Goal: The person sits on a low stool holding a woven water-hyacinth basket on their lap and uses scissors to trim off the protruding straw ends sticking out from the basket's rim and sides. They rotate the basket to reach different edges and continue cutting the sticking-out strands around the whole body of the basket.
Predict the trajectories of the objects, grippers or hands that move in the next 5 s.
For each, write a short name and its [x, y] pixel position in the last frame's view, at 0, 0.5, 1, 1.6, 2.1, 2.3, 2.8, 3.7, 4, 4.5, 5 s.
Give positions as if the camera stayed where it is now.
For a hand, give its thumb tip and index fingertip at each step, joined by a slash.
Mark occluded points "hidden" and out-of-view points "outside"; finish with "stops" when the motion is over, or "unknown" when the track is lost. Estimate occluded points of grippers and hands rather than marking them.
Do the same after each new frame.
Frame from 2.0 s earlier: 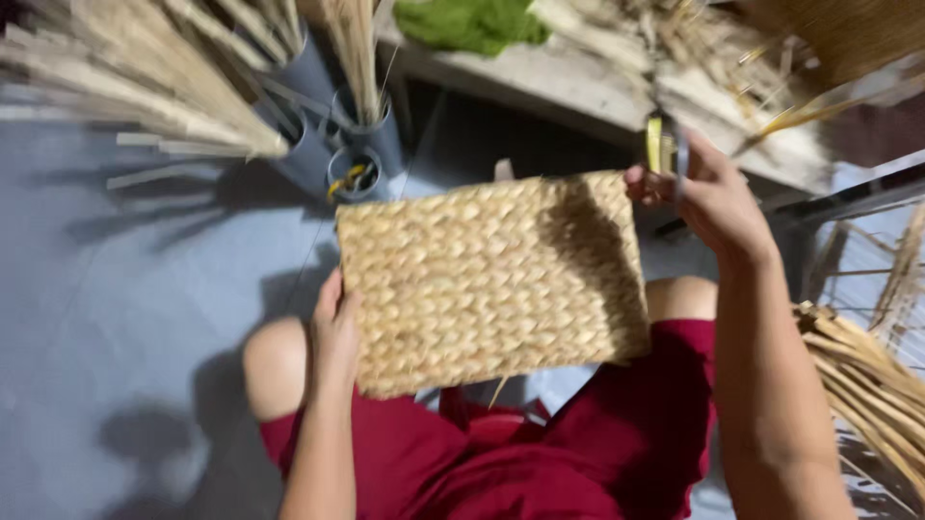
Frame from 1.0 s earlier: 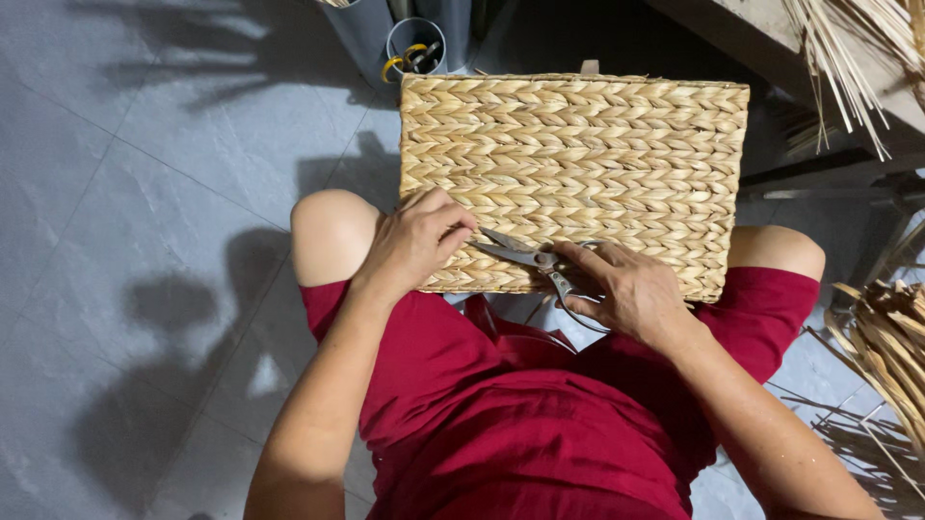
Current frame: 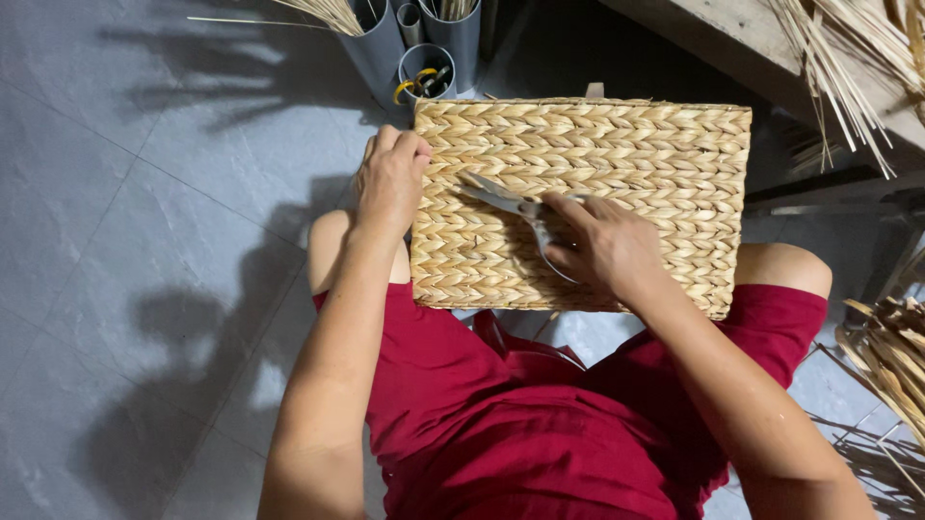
woven water-hyacinth basket: [578, 207] [581, 208] [576, 204] [567, 198] [559, 196] [563, 194] [557, 197] [618, 228] [627, 122] [567, 179] [552, 176]
metal scissors: [529, 209] [494, 195] [602, 222] [540, 231] [492, 216] [524, 211] [773, 185] [908, 278] [889, 256] [784, 236] [812, 246]
left hand: [433, 153]/[427, 145] [435, 148]/[429, 145] [472, 188]/[474, 178] [462, 177]/[454, 174] [454, 174]/[449, 169] [409, 129]/[408, 123] [422, 128]/[417, 124] [433, 198]/[430, 167] [325, 151]/[367, 140] [399, 218]/[372, 211] [565, 301]/[565, 266]
right hand: [546, 249]/[549, 190] [518, 234]/[511, 179] [609, 268]/[620, 214] [556, 275]/[558, 219] [508, 257]/[507, 202] [535, 250]/[543, 197] [744, 191]/[772, 165] [875, 263]/[903, 243] [825, 242]/[890, 217] [745, 252]/[782, 212] [774, 255]/[803, 217]

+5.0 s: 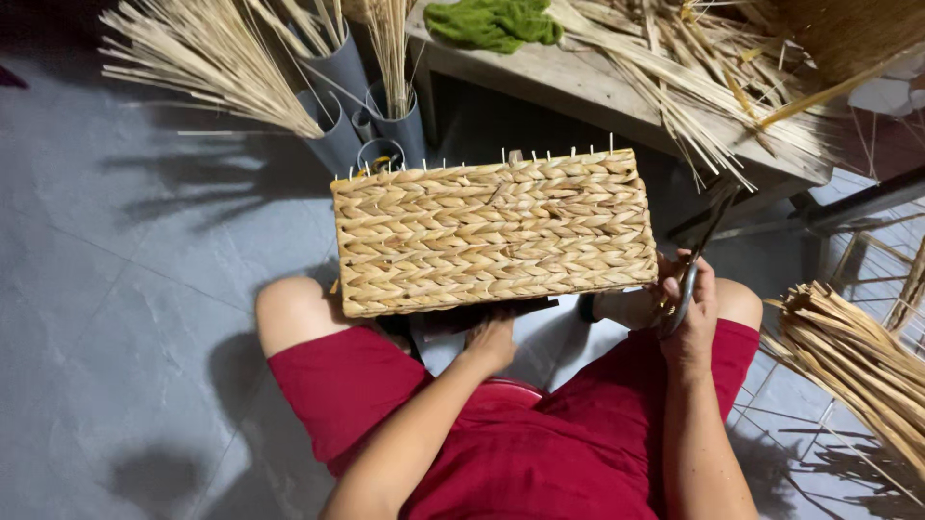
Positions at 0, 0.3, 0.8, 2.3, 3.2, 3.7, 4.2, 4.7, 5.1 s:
woven water-hyacinth basket: [494, 234] [494, 233] [518, 251] [540, 252] stops
metal scissors: [694, 257] [685, 255] [715, 289] [687, 278] [672, 277] [683, 302] [644, 283] [754, 311] [738, 342]
left hand: [521, 339]/[518, 309] [519, 292]/[527, 263] [558, 295]/[553, 263] [623, 219]/[622, 214] [615, 187]/[615, 187] [612, 247]/[609, 241] [603, 240]/[600, 234] [603, 227]/[608, 220] [657, 288]/[663, 282]
right hand: [666, 268]/[684, 236] [661, 265]/[676, 233] [690, 294]/[718, 270] [701, 322]/[709, 271] [688, 318]/[690, 270] [701, 345]/[702, 293] [659, 330]/[657, 273] [740, 358]/[764, 307] [741, 389]/[754, 336]

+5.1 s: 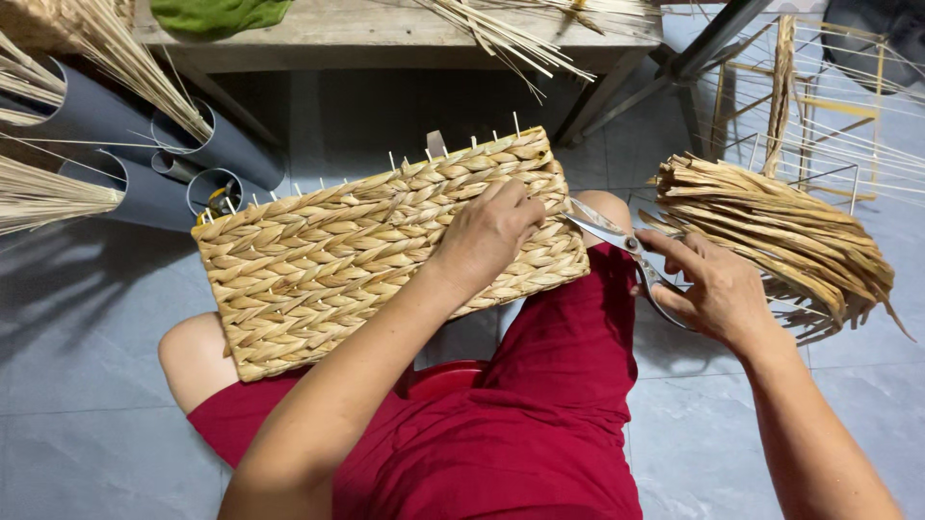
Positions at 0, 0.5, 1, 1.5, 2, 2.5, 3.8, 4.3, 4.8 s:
metal scissors: [632, 244] [581, 246] [602, 228] [513, 209] [484, 204] [543, 246] [570, 267] [575, 268] [557, 278]
left hand: [534, 227]/[536, 218] [519, 219]/[518, 212] [556, 305]/[556, 290] [402, 206]/[391, 208] [401, 182]/[388, 188] [410, 279]/[419, 254] [441, 274]/[428, 269] [438, 277]/[427, 271] [406, 281]/[408, 265]
right hand: [650, 288]/[641, 234] [616, 282]/[590, 234] [621, 269]/[610, 220] [552, 245]/[520, 191] [520, 240]/[488, 186] [571, 284]/[545, 229] [598, 305]/[575, 251] [604, 307]/[578, 252] [593, 316]/[561, 262]

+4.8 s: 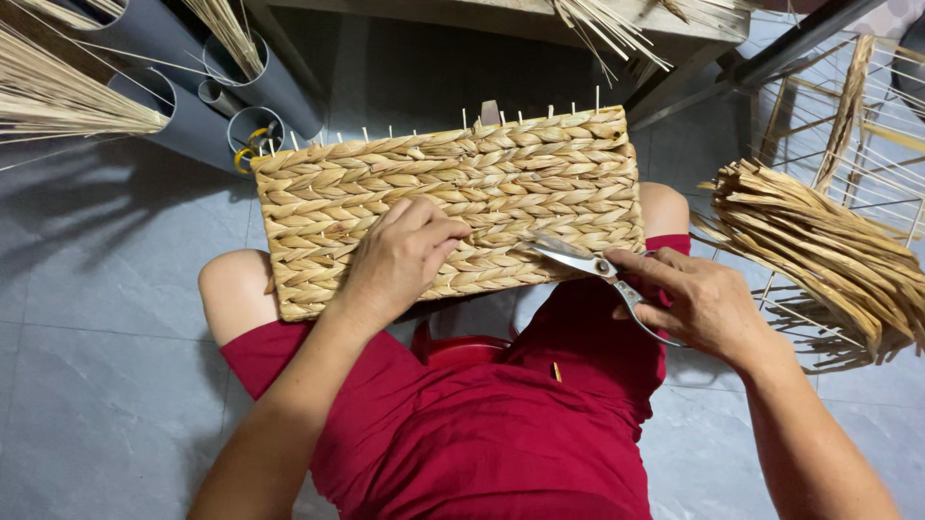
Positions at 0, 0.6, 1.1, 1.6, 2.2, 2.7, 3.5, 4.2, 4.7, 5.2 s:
metal scissors: [603, 267] [558, 263] [621, 252] [602, 258] [600, 263] [576, 264] [566, 271] [532, 253] [533, 258] [522, 255]
left hand: [455, 247]/[459, 231] [463, 238]/[465, 228] [482, 244]/[477, 237] [486, 237]/[480, 234] [489, 250]/[483, 235] [492, 241]/[482, 236] [489, 233]/[476, 233] [468, 226]/[462, 225] stops
right hand: [633, 310]/[612, 252] [596, 301]/[568, 248] [638, 306]/[629, 243] [622, 306]/[609, 245] [630, 306]/[609, 246] [608, 303]/[584, 247] [606, 306]/[576, 254] [574, 289]/[538, 232] [572, 295]/[539, 239] [561, 295]/[528, 238]

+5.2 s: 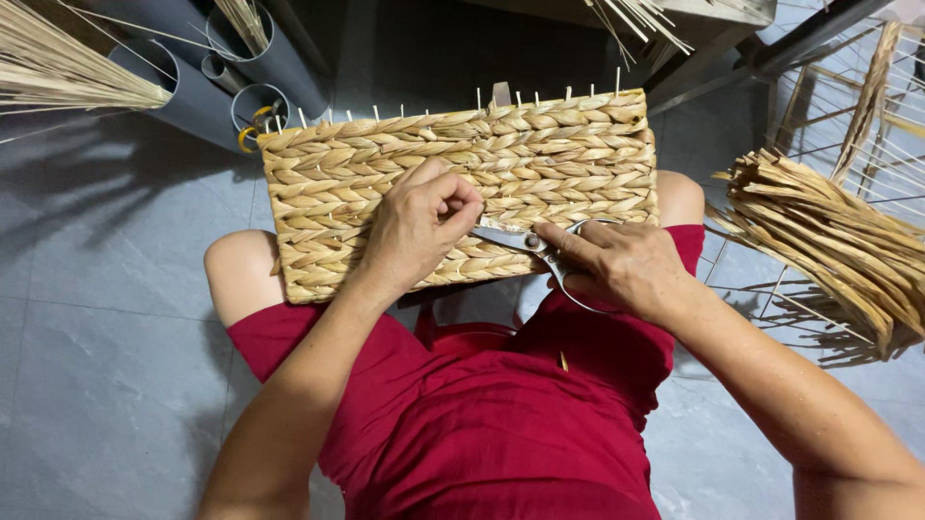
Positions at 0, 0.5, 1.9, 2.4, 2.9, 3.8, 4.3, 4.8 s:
metal scissors: [533, 241] [635, 202] [443, 257] [381, 254] [477, 238] [475, 229] [414, 237] [398, 238]
left hand: [478, 204]/[470, 204] [494, 363]/[501, 344] [323, 229]/[318, 224] [314, 225]/[305, 225] [354, 237]/[339, 223] [264, 207]/[248, 210] [310, 229]/[298, 226] [294, 211]/[280, 213]
right hand: [571, 282]/[540, 224] [636, 258]/[647, 199] [477, 297]/[445, 237] [421, 288]/[381, 235] [505, 284]/[480, 223] [511, 271]/[481, 216] [459, 273]/[415, 216] [441, 272]/[401, 218]

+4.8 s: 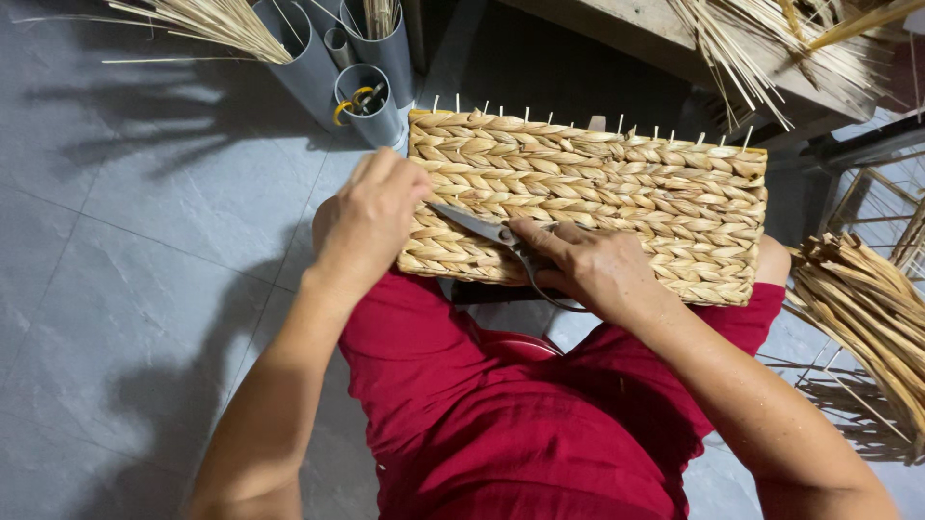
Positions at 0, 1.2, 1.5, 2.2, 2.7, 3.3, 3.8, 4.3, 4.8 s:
woven water-hyacinth basket: [582, 205] [583, 207] [581, 206] [580, 211] [580, 212] [582, 211] [569, 214] [560, 238] [559, 229]
metal scissors: [506, 234] [563, 282] [611, 280] [654, 252] [602, 195] [626, 199] [750, 242] [754, 291] [736, 294]
left hand: [426, 186]/[416, 185] [491, 236]/[483, 235] [383, 198]/[367, 155] [490, 179]/[500, 159] [529, 145]/[525, 142] [476, 116]/[472, 114] [419, 185]/[392, 150] [392, 190]/[375, 152] [394, 262]/[369, 236]
right hand: [536, 275]/[517, 217] [597, 317]/[576, 263] [633, 319]/[623, 264] [659, 302]/[674, 242] [623, 244]/[619, 180] [641, 241]/[644, 187] [732, 256]/[762, 228] [724, 320]/[757, 289] [707, 313]/[735, 285]

